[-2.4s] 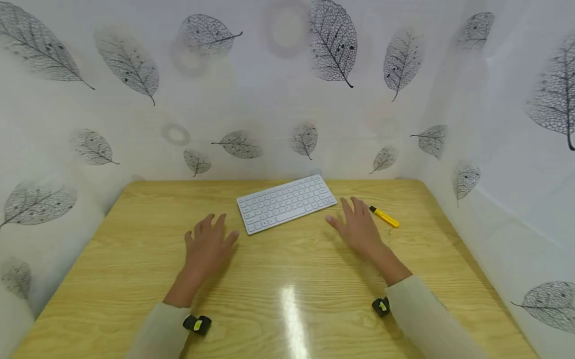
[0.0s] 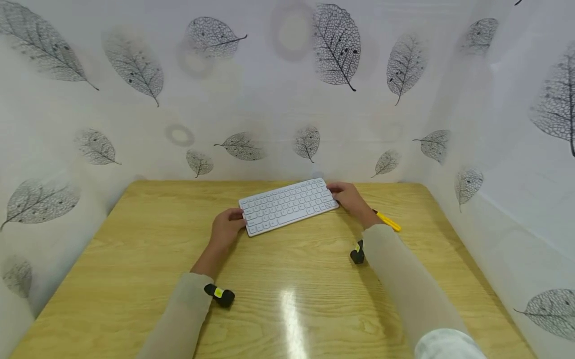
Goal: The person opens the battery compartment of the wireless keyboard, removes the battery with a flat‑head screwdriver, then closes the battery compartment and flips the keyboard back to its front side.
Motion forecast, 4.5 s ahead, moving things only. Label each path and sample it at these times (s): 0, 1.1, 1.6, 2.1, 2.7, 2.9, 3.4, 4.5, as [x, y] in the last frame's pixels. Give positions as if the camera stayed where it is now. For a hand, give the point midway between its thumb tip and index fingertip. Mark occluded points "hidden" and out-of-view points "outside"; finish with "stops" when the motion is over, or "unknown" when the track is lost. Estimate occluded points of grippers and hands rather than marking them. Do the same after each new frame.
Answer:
white wireless keyboard: [288, 206] [290, 211] [290, 215] [289, 220] [288, 228] [288, 231] [290, 239] [292, 246]
left hand: [244, 216] [242, 217] [240, 218] [239, 221] [237, 227] [236, 228] [238, 235] [238, 244]
right hand: [330, 191] [333, 197] [335, 206] [336, 214] [338, 225] [339, 229] [342, 236] [345, 243]

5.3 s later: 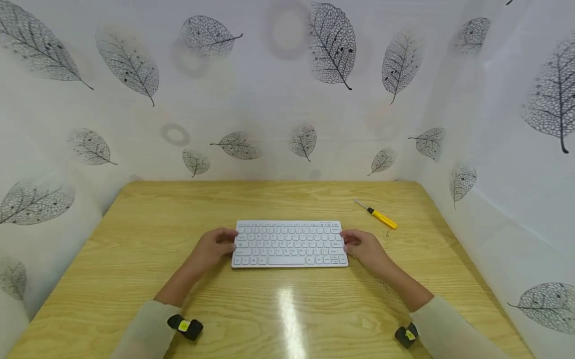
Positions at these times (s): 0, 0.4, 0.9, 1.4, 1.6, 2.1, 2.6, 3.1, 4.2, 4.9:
white wireless keyboard: [289, 243] [289, 240] [288, 237] [288, 234] [289, 233] [292, 230] [293, 230] [296, 227] [299, 223] [298, 222]
left hand: [236, 240] [235, 234] [236, 227] [237, 218] [239, 213] [244, 199] [248, 195] [253, 191] [268, 179] [271, 169]
right hand: [342, 241] [342, 241] [341, 241] [339, 241] [339, 241] [339, 241] [339, 241] [338, 241] [295, 215] [267, 208]

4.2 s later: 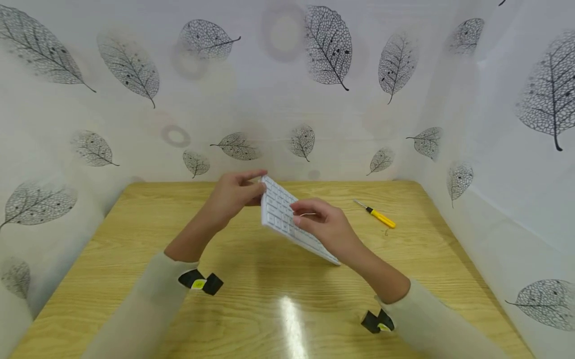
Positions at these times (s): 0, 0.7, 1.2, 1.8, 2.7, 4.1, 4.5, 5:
white wireless keyboard: [296, 221] [295, 220] [296, 219] [304, 216] [316, 209] [342, 205] [353, 206] [363, 209]
left hand: [266, 178] [269, 168] [276, 163] [290, 159] [316, 156] [327, 184] [334, 207] [339, 219]
right hand: [292, 213] [265, 206] [270, 199] [287, 190] [320, 183] [367, 181] [385, 181] [401, 186]

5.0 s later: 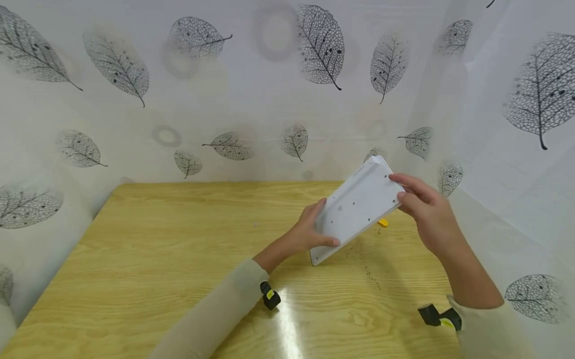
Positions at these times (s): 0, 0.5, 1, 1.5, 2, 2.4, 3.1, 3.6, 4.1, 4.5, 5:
white wireless keyboard: [356, 208] [361, 210] [352, 213] [332, 221] [309, 229] [295, 235] [279, 242] stops
small white battery cover: hidden [372, 169] [372, 175] [360, 188] [338, 202] [325, 211] [312, 220] [308, 222] stops
left hand: [333, 218] [336, 221] [326, 223] [308, 226] [288, 232] [276, 236] [263, 240] unknown
right hand: [393, 185] [399, 190] [395, 196] [380, 210] [357, 225] [342, 234] [326, 245] [323, 246] [324, 247] [324, 247] [324, 231]

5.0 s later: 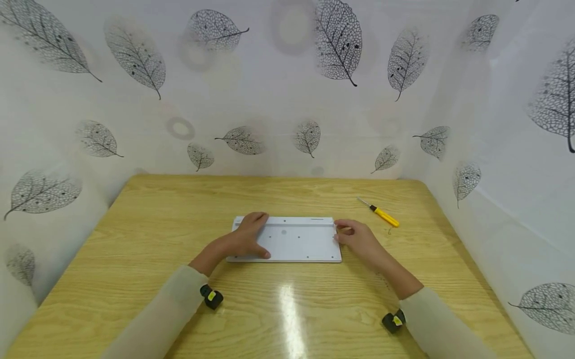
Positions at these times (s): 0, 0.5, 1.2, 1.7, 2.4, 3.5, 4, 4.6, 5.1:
right hand: [334, 229] [328, 220] stops

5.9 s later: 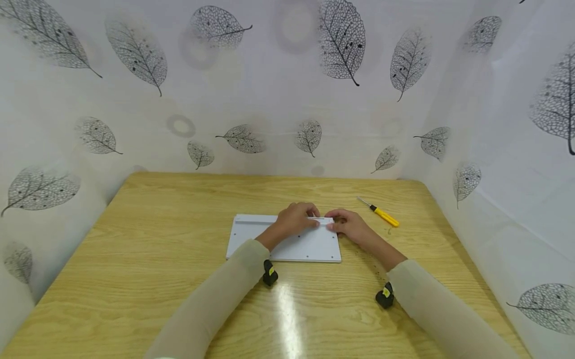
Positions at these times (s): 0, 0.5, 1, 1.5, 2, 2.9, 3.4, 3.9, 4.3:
small white battery cover: [319, 219] [321, 219] [320, 216] [319, 215] [309, 206] [282, 197] [269, 194] [265, 191] [264, 188]
left hand: [319, 221] [318, 220] [317, 217] [315, 215] [306, 204] [279, 196] [265, 193] [261, 190] [260, 189]

